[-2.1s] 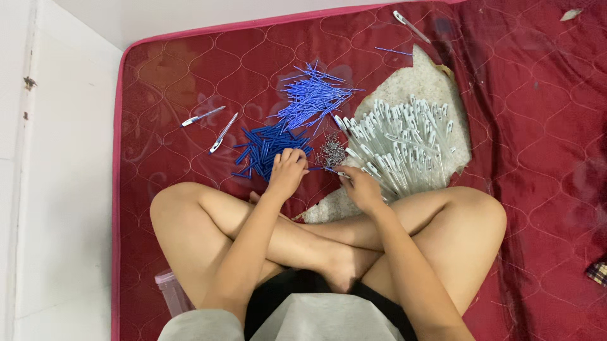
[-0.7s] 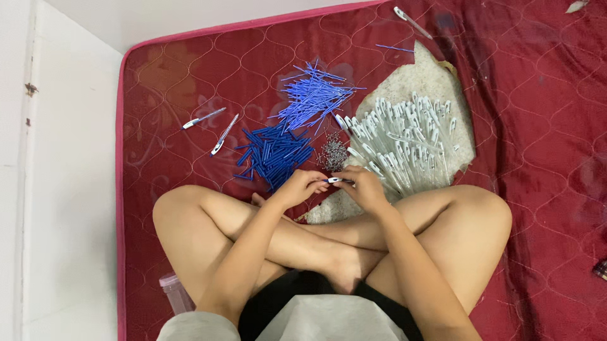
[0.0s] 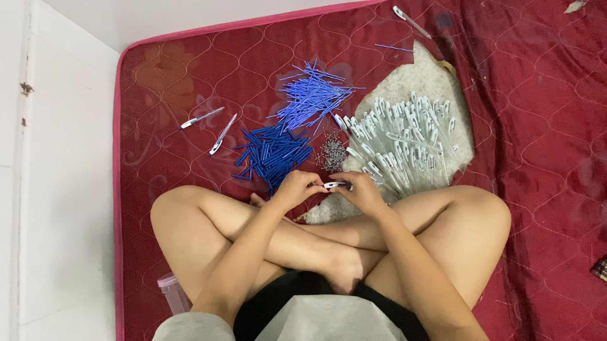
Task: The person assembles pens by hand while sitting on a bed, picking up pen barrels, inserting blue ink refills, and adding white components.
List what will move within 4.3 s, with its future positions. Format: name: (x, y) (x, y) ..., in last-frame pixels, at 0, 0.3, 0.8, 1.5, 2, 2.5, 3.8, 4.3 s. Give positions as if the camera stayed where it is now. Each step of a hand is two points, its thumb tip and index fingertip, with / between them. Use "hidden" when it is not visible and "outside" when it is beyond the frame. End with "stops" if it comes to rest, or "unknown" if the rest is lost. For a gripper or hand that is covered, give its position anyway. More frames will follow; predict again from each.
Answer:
clear pen barrel with white clip: (339, 186) (341, 185) (339, 183) (341, 179) (242, 111) (202, 124) stops
left hand: (326, 191)/(323, 186) (328, 188)/(327, 191) (326, 177)/(322, 194) (326, 174)/(324, 182) (219, 125)/(222, 126) (254, 132)/(254, 135) (319, 160)/(319, 157) (326, 166)/(329, 165)
right hand: (330, 189)/(328, 176) (331, 189)/(327, 176) (330, 186)/(327, 171) (332, 182)/(331, 164) (362, 175)/(371, 159) (370, 176)/(373, 179) (337, 172)/(340, 166) (333, 174)/(335, 167)

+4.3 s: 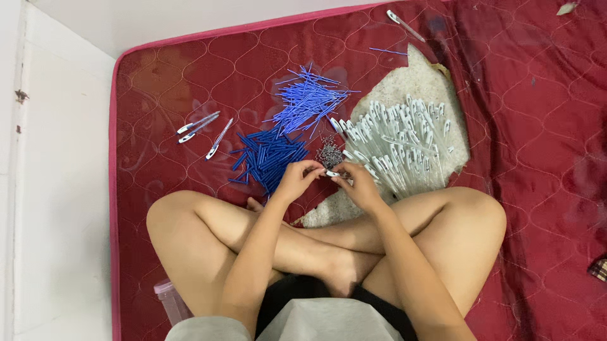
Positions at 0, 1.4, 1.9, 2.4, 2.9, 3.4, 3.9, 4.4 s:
clear pen barrel with white clip: (340, 176) (354, 168) (348, 174) (332, 190) (338, 181) (342, 179) (343, 179) (339, 185)
thin blue ink refill: hidden hidden (314, 172) (313, 184) (323, 173) (328, 172) (327, 171) hidden
dark blue pen tube: hidden hidden hidden hidden hidden (310, 173) (310, 171) (317, 185)
left hand: (323, 169)/(325, 168) (307, 135)/(299, 128) (296, 178)/(293, 177) (307, 184)/(304, 181) (299, 178)/(290, 175) (307, 176)/(302, 174) (306, 173)/(300, 173) (311, 185)/(308, 183)
right hand: (330, 178)/(331, 171) (344, 162)/(340, 159) (336, 173)/(337, 163) (325, 190)/(315, 185) (332, 179)/(326, 171) (338, 178)/(332, 171) (338, 178)/(332, 171) (337, 187)/(331, 184)

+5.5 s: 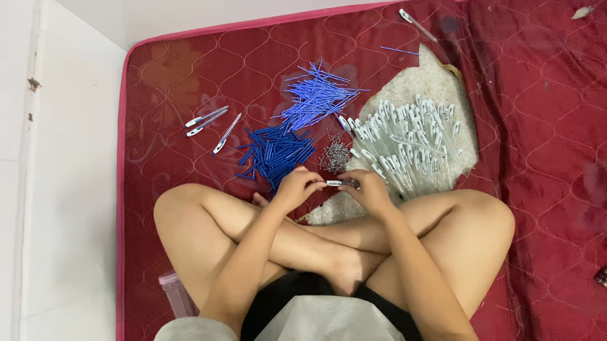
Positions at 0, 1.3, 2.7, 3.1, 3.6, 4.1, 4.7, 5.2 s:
clear pen barrel with white clip: (342, 183) (207, 125) stops
clear pen barrel with white clip: hidden hidden (354, 174) (352, 173) (349, 177) (348, 179) (362, 167) (371, 160)
left hand: (325, 184)/(323, 182) (206, 137)/(187, 142) (335, 174)/(335, 172) (330, 169)/(330, 167) (331, 170)/(328, 171) (337, 175)/(334, 176) (328, 116)/(323, 113) (313, 147)/(313, 147)
right hand: (339, 187)/(337, 177) (371, 177)/(378, 168) (340, 170)/(339, 165) (341, 171)/(341, 161) (339, 178)/(338, 166) (339, 180)/(336, 169) (350, 162)/(349, 151) (358, 157)/(358, 146)

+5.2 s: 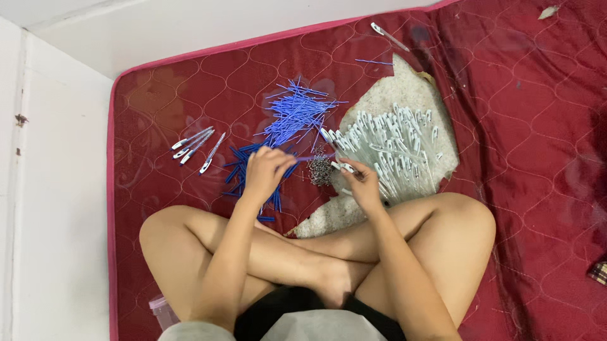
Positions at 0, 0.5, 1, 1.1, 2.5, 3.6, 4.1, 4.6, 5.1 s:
clear pen barrel with white clip: (353, 171) (343, 182) (332, 193) (323, 196) (323, 198) (322, 199) (322, 205) (214, 127) (183, 159)
thin blue ink refill: (314, 157) (309, 178) (308, 189) (307, 190) hidden hidden hidden hidden hidden
left hand: (295, 162)/(296, 161) (289, 182)/(290, 182) (296, 187)/(295, 189) (302, 192)/(300, 190) (298, 196)/(297, 191) (310, 201)/(308, 199) (312, 208)/(309, 208) (205, 149)/(202, 150) (267, 163)/(264, 164)
right hand: (340, 169)/(339, 158) (329, 181)/(328, 171) (320, 195)/(317, 184) (314, 196)/(307, 187) (316, 197)/(310, 192) (315, 204)/(315, 196) (314, 211)/(312, 203) (345, 199)/(354, 188) (346, 184)/(351, 179)

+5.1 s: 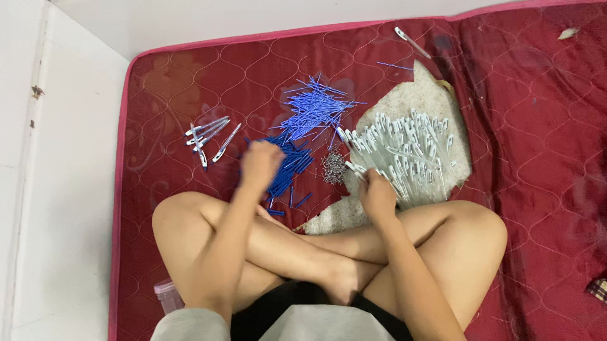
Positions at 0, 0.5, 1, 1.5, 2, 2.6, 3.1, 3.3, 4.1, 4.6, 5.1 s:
clear pen barrel with white clip: hidden (349, 186) (347, 184) (358, 174) (369, 170) (358, 174) (350, 181) (336, 187) stops
thin blue ink refill: hidden hidden hidden hidden (332, 157) (327, 171) (326, 175) (325, 183) stops
dark blue pen tube: hidden hidden hidden hidden hidden hidden hidden hidden (315, 185) (309, 175) (309, 173)
left hand: (282, 156)/(279, 157) (313, 175)/(312, 173) (327, 180)/(327, 179) (337, 150)/(323, 145) (318, 162)/(317, 162) (310, 171)/(308, 172) (312, 174)/(312, 176) (325, 186)/(324, 184) (311, 188)/(311, 185) (311, 172)/(305, 160) (312, 170)/(308, 160)
right hand: (360, 183)/(365, 179) (345, 186)/(345, 183) (342, 183)/(341, 179) (356, 171)/(351, 170) (366, 166)/(361, 161) (355, 170)/(348, 164) (346, 179)/(341, 173) (337, 191)/(326, 183) (348, 187)/(332, 181) (342, 188)/(328, 182) (342, 187)/(328, 181)

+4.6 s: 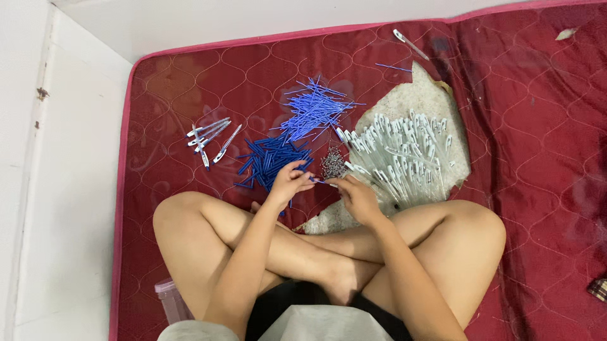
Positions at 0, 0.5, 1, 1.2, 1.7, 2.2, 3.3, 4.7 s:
left hand: (311, 173)/(306, 161) (312, 171)/(308, 161) (310, 169)/(307, 161) (312, 170)/(308, 163) (305, 166)/(310, 165) (326, 190)/(330, 189) (320, 170)/(319, 187) (321, 175)/(310, 190)

